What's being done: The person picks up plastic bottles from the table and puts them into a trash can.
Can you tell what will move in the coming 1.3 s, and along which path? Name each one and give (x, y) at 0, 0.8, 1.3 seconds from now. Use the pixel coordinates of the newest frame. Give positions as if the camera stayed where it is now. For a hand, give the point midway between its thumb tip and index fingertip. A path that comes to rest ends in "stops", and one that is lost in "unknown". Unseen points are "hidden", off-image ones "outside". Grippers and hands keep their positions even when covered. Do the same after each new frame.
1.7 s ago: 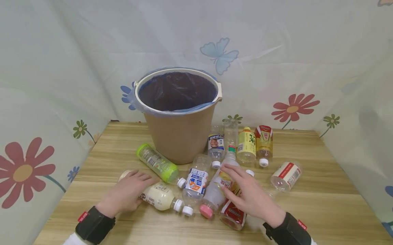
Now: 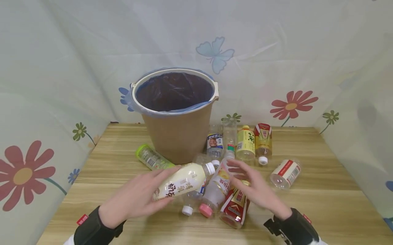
cream milk tea bottle: (180, 183) (179, 93) (162, 69)
left hand: (180, 181) (180, 97) (166, 67)

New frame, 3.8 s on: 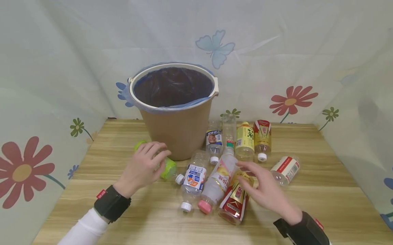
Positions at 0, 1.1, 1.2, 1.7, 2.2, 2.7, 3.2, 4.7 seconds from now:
green-label bottle: (161, 165) (157, 165) (155, 167) (153, 177) (155, 188) (158, 191) (159, 192) (181, 159)
left hand: (171, 156) (164, 166) (163, 167) (162, 175) (166, 178) (170, 183) (169, 184) (192, 150)
right hand: (239, 171) (235, 174) (235, 174) (235, 175) (233, 176) (232, 175) (233, 173) (230, 164)

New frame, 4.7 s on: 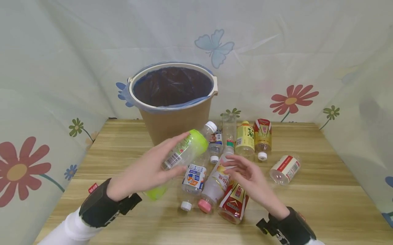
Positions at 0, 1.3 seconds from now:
green-label bottle: (179, 158) (167, 66)
left hand: (191, 149) (174, 60)

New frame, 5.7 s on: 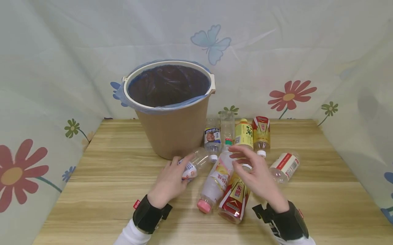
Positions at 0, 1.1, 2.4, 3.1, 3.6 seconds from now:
clear bottle with blue and orange label: (190, 169) (207, 170) (203, 167) (187, 122) (171, 59)
left hand: (193, 166) (210, 168) (208, 165) (191, 119) (175, 53)
right hand: (232, 154) (227, 160) (234, 151) (234, 144) (235, 144)

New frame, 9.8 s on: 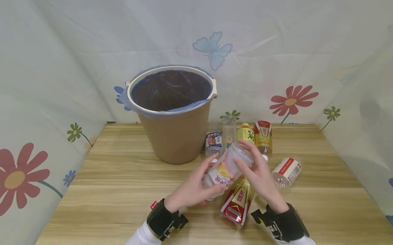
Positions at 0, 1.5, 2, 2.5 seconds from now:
white bottle with pink cap: (224, 171) (210, 151) (192, 86) (172, 69)
left hand: (223, 168) (213, 146) (194, 83) (175, 65)
right hand: (239, 149) (245, 143) (245, 141) (246, 145)

